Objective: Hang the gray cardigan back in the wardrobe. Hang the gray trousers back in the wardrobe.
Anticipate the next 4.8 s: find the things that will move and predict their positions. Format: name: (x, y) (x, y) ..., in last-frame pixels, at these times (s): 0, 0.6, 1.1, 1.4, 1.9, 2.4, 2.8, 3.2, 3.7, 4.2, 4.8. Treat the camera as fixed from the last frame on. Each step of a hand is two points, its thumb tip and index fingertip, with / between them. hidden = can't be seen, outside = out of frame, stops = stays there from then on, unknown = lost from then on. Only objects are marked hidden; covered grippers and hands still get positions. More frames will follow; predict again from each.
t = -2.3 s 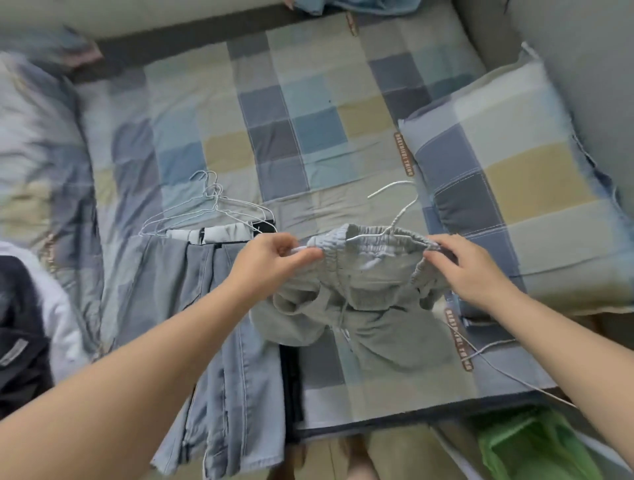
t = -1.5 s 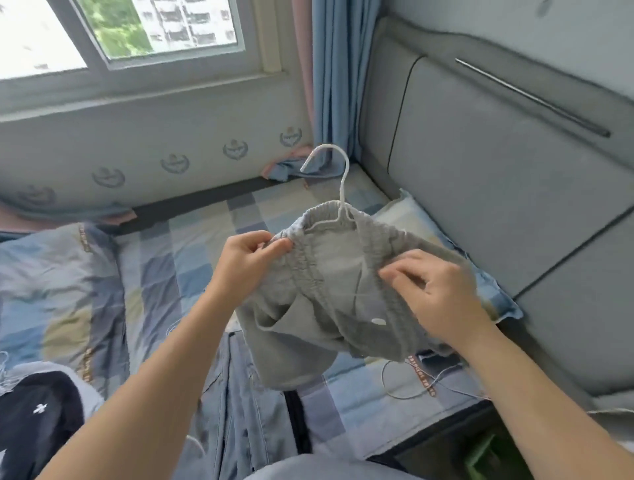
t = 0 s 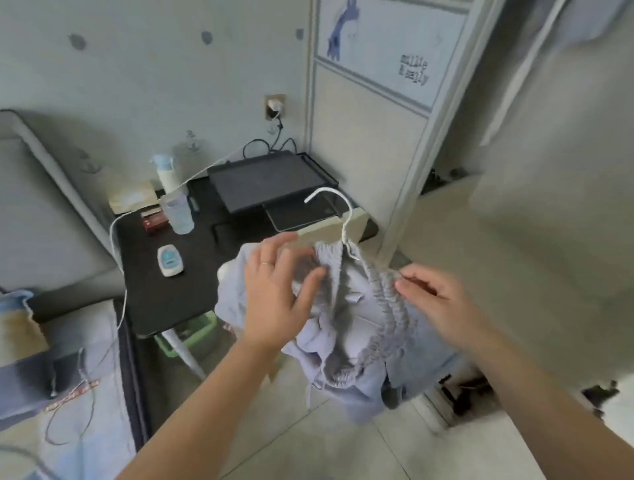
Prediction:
gray garment with gathered elastic band on hanger: (347, 327) (517, 278) (549, 217) (598, 169) outside outside outside outside outside outside outside
left hand: (318, 267)/(314, 256) (533, 198)/(519, 210) (589, 106)/(575, 118) (626, 54)/(629, 52) outside outside outside outside outside outside outside
right hand: (394, 279)/(405, 299) (615, 231)/(613, 243) outside outside outside outside outside outside outside outside outside

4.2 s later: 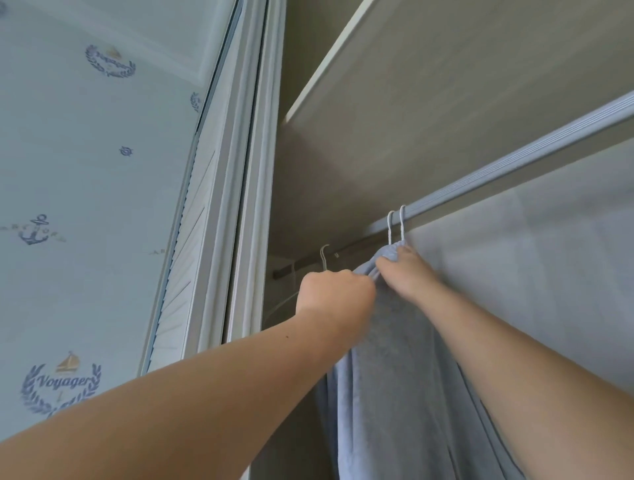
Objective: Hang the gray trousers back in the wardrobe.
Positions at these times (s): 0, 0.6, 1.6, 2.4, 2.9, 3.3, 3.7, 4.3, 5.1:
gray garment with gathered elastic band on hanger: (406, 386) (431, 421) stops
left hand: (344, 295)/(352, 292) (220, 235)/(213, 205) unknown
right hand: (381, 259)/(381, 261) (313, 205)/(331, 169) unknown

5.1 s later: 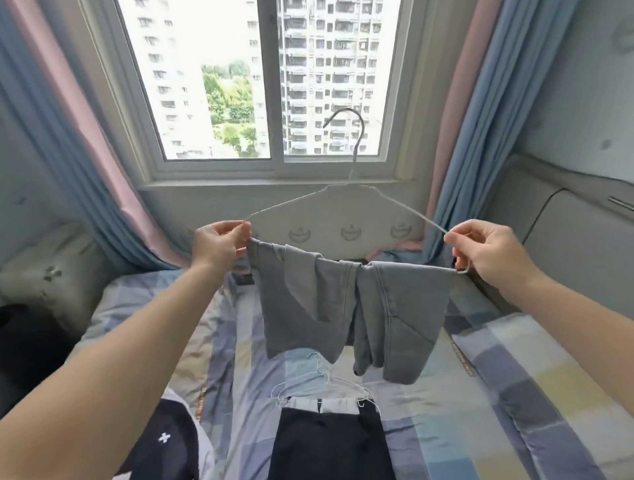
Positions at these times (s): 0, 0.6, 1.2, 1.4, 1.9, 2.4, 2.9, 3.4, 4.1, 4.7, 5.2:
gray trousers on hanger: (347, 307) outside hidden hidden hidden hidden hidden hidden hidden hidden hidden
left hand: (249, 225)/(249, 229) (353, 274)/(352, 280) unknown
right hand: (448, 236)/(448, 244) (496, 313)/(488, 309) unknown

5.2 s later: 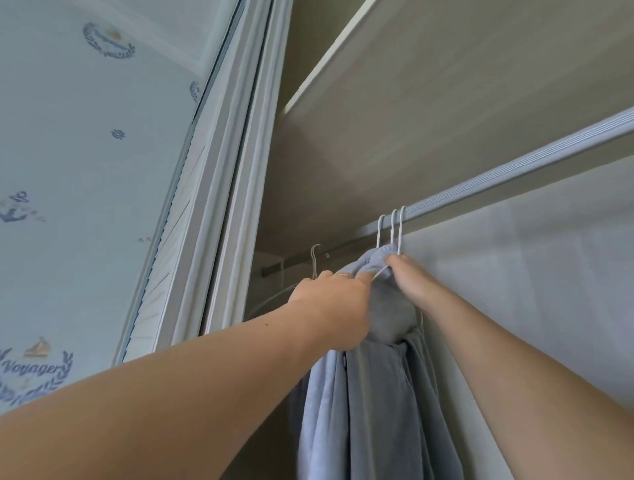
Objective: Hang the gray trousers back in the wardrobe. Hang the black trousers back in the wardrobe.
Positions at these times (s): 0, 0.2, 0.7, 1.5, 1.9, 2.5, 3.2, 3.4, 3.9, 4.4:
gray trousers on hanger: (396, 411) (389, 411) outside stops
left hand: (346, 313)/(370, 271) (339, 316)/(363, 275) (300, 231)/(300, 185) unknown
right hand: (387, 255)/(380, 260) (383, 258)/(377, 268) (362, 178)/(386, 157) unknown

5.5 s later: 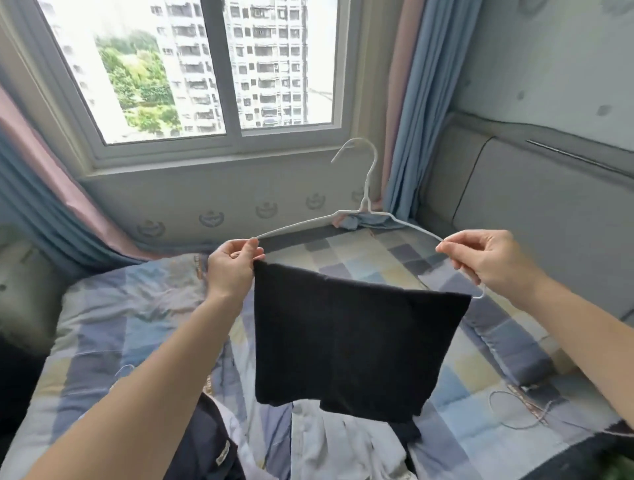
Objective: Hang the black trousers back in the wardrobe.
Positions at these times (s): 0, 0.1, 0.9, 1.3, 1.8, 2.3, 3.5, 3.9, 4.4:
black trousers on hanger: (352, 341) (355, 364) outside hidden hidden hidden hidden hidden hidden
left hand: (255, 240)/(257, 248) (275, 250)/(277, 257) outside unknown
right hand: (441, 246)/(439, 253) (445, 270)/(443, 276) unknown

